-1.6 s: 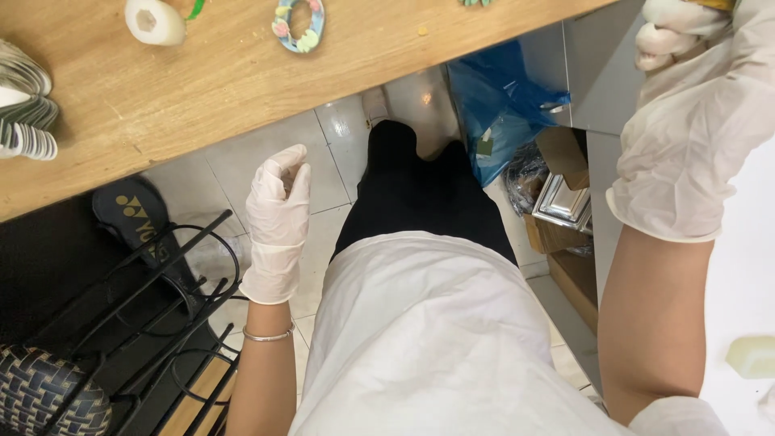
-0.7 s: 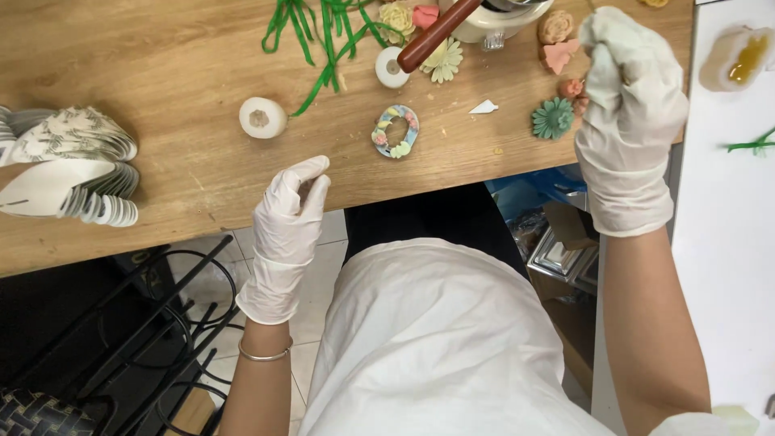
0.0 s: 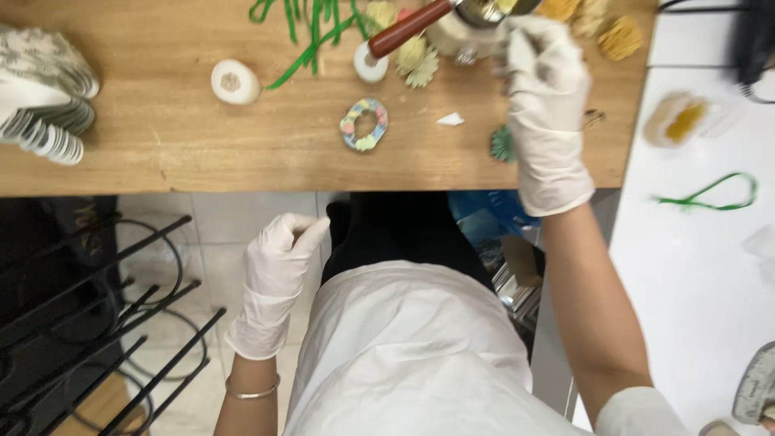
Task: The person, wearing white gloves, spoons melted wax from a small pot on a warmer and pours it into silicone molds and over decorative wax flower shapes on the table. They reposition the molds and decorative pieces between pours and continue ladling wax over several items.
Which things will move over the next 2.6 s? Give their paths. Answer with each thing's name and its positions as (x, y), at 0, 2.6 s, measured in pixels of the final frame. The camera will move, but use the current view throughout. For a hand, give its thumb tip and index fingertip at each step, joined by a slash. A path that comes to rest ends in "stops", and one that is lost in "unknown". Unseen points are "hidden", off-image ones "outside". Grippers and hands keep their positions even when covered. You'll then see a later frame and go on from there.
left hand: (320, 225)/(312, 222) (552, 211)/(569, 194)

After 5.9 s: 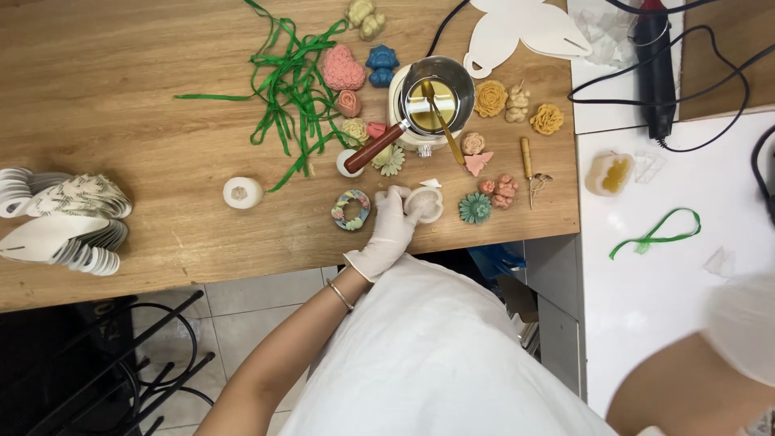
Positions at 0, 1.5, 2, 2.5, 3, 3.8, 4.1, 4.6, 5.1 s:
small steel pot with wooden handle: (435, 97) (447, 83) (443, 99) (443, 115) (445, 122) (420, 140) (422, 145) (429, 144) (433, 146)
long gold spoon: (443, 122) (506, 117) (505, 127) (507, 145) (489, 155) (487, 198) (466, 202) (485, 171) (482, 173)
left hand: (420, 207)/(409, 195) (415, 127)/(414, 147) (415, 149)/(406, 156) (414, 165)/(397, 175) (415, 170)/(399, 180) (393, 186)/(380, 194) (396, 188)/(382, 199) (401, 189)/(382, 196) (405, 189)/(386, 195)
right hand: (685, 39)/(703, 24) (553, 109)/(521, 109) (551, 118)/(520, 117) (544, 140)/(518, 134) (535, 148)/(504, 146) (524, 188)/(498, 188) (474, 217)/(474, 213) (526, 167)/(502, 164) (528, 166)/(499, 165)

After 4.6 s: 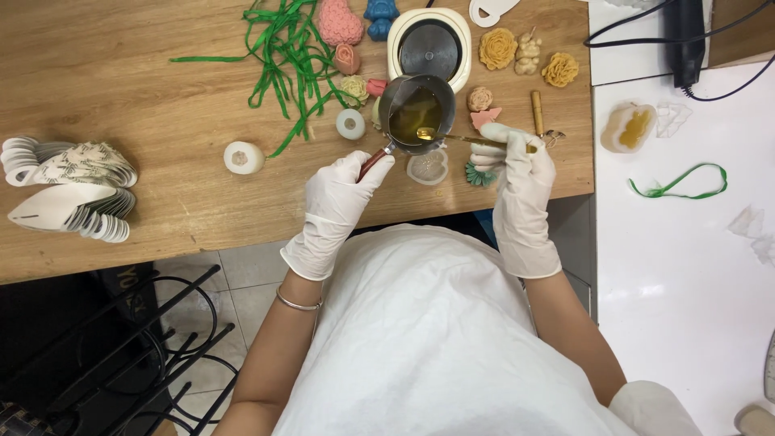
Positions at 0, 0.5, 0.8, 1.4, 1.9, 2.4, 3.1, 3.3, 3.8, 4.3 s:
small steel pot with wooden handle: (417, 114) (420, 115) (410, 109) (413, 107) (422, 114) (412, 108) (409, 105) (415, 104) (419, 96) (415, 84)
long gold spoon: (476, 140) (475, 142) (488, 164) (477, 174) (471, 133) (493, 158) (501, 161) (482, 131) (479, 124) (475, 173)
left hand: (389, 163)/(372, 171) (393, 163)/(376, 170) (385, 158)/(369, 165) (389, 156)/(373, 160) (393, 160)/(376, 166) (385, 156)/(372, 164) (383, 155)/(370, 165) (388, 155)/(373, 163) (391, 148)/(372, 156) (388, 139)/(372, 148)
right hand: (519, 134)/(495, 132) (523, 133)/(493, 133) (532, 153)/(508, 155) (485, 187)/(485, 184) (512, 126)/(487, 125) (543, 152)/(516, 149) (539, 161)/(518, 154) (530, 123)/(504, 121) (530, 116)/(500, 119) (515, 164)/(500, 164)

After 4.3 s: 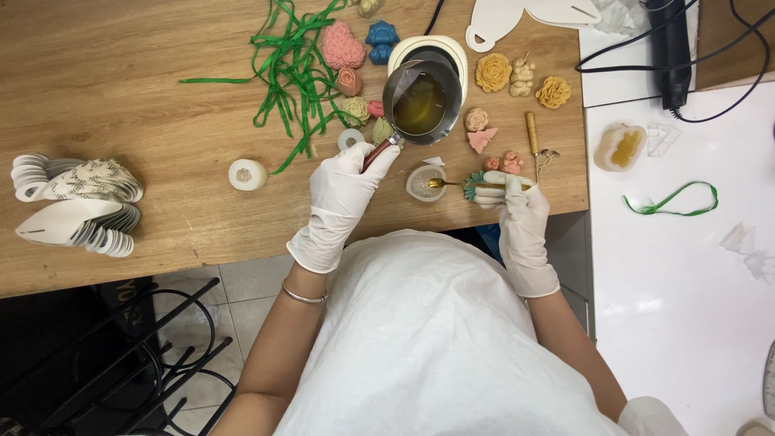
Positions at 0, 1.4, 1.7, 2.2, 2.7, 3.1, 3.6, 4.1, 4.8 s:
small steel pot with wooden handle: (421, 101) (422, 109) (421, 106) (426, 114) (433, 116) (418, 105) (416, 109) (430, 119) (421, 110)
long gold spoon: (478, 185) (494, 167) (467, 187) (512, 153) (485, 135) (494, 169) (483, 180) (477, 134) (484, 175)
right hand: (518, 177)/(502, 177) (544, 160)/(519, 160) (493, 184)/(482, 181) (560, 148)/(539, 146) (535, 126)/(514, 127) (542, 159)/(522, 157) (500, 183)/(491, 178) (518, 128)/(499, 127) (526, 166)/(511, 164)

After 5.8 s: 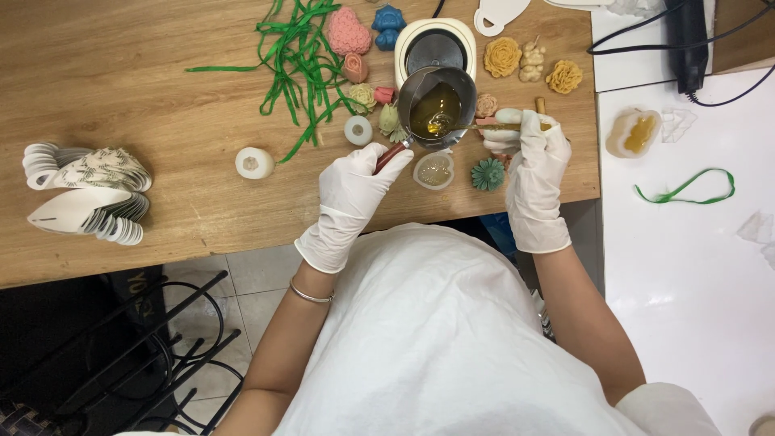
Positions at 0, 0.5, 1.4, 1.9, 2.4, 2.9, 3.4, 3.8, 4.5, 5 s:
small steel pot with wooden handle: (436, 108) (427, 109) (429, 111) (434, 109) (425, 104) (429, 96) (435, 100) (428, 104) (403, 121) (395, 136)
long gold spoon: (489, 126) (504, 155) (503, 133) (498, 136) (487, 164) (494, 170) (494, 113) (504, 133) (468, 165) (467, 169)
left hand: (408, 157)/(389, 160) (400, 156)/(380, 161) (403, 159)/(382, 165) (407, 158)/(387, 162) (399, 154)/(379, 156) (403, 149)/(385, 150) (407, 153)/(387, 154) (400, 156)/(379, 159) (381, 176)/(364, 177) (382, 192)/(365, 191)
right hand: (534, 114)/(514, 115) (556, 141)/(538, 140) (557, 122)/(534, 125) (548, 124)/(523, 127) (528, 152)/(510, 154) (521, 172)/(505, 169) (542, 98)/(523, 104) (559, 118)/(536, 122) (486, 178)/(485, 172) (493, 182)/(475, 179)

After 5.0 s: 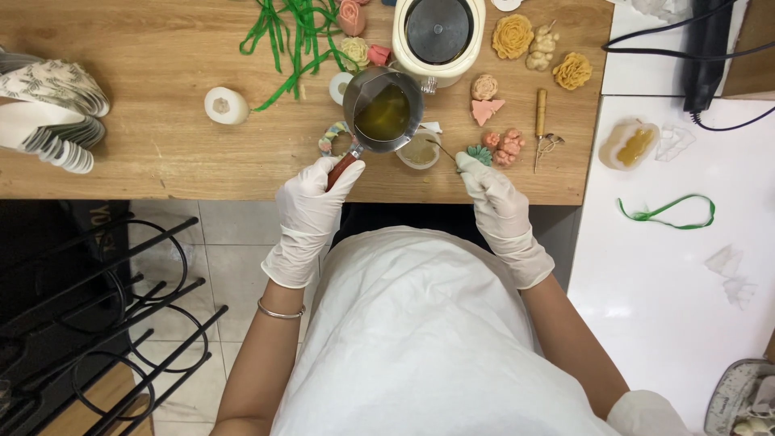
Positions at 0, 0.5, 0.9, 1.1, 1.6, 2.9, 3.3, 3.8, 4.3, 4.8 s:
small steel pot with wooden handle: (383, 109) (382, 112) (383, 119) (383, 119) (387, 120) (396, 126) (397, 127) (399, 128) (365, 122) (340, 133)
long gold spoon: (454, 157) (464, 152) (464, 153) (465, 154) (468, 151) (474, 147) (475, 149) (478, 148) (474, 142) (470, 167)
left hand: (361, 169)/(342, 166) (371, 172)/(355, 172) (374, 177)/(358, 177) (373, 178)/(358, 177) (376, 180)/(361, 178) (382, 184)/(367, 180) (383, 183)/(369, 179) (383, 185)/(371, 180) (365, 187)/(353, 185) (336, 201)/(327, 197)
right hand: (479, 175)/(461, 169) (489, 157)/(472, 149) (489, 156)/(471, 146) (490, 159)/(474, 149) (496, 158)/(479, 148) (502, 153)/(485, 145) (503, 155)/(486, 145) (504, 153)/(487, 145) (508, 138)/(492, 137) (500, 172)/(489, 167)

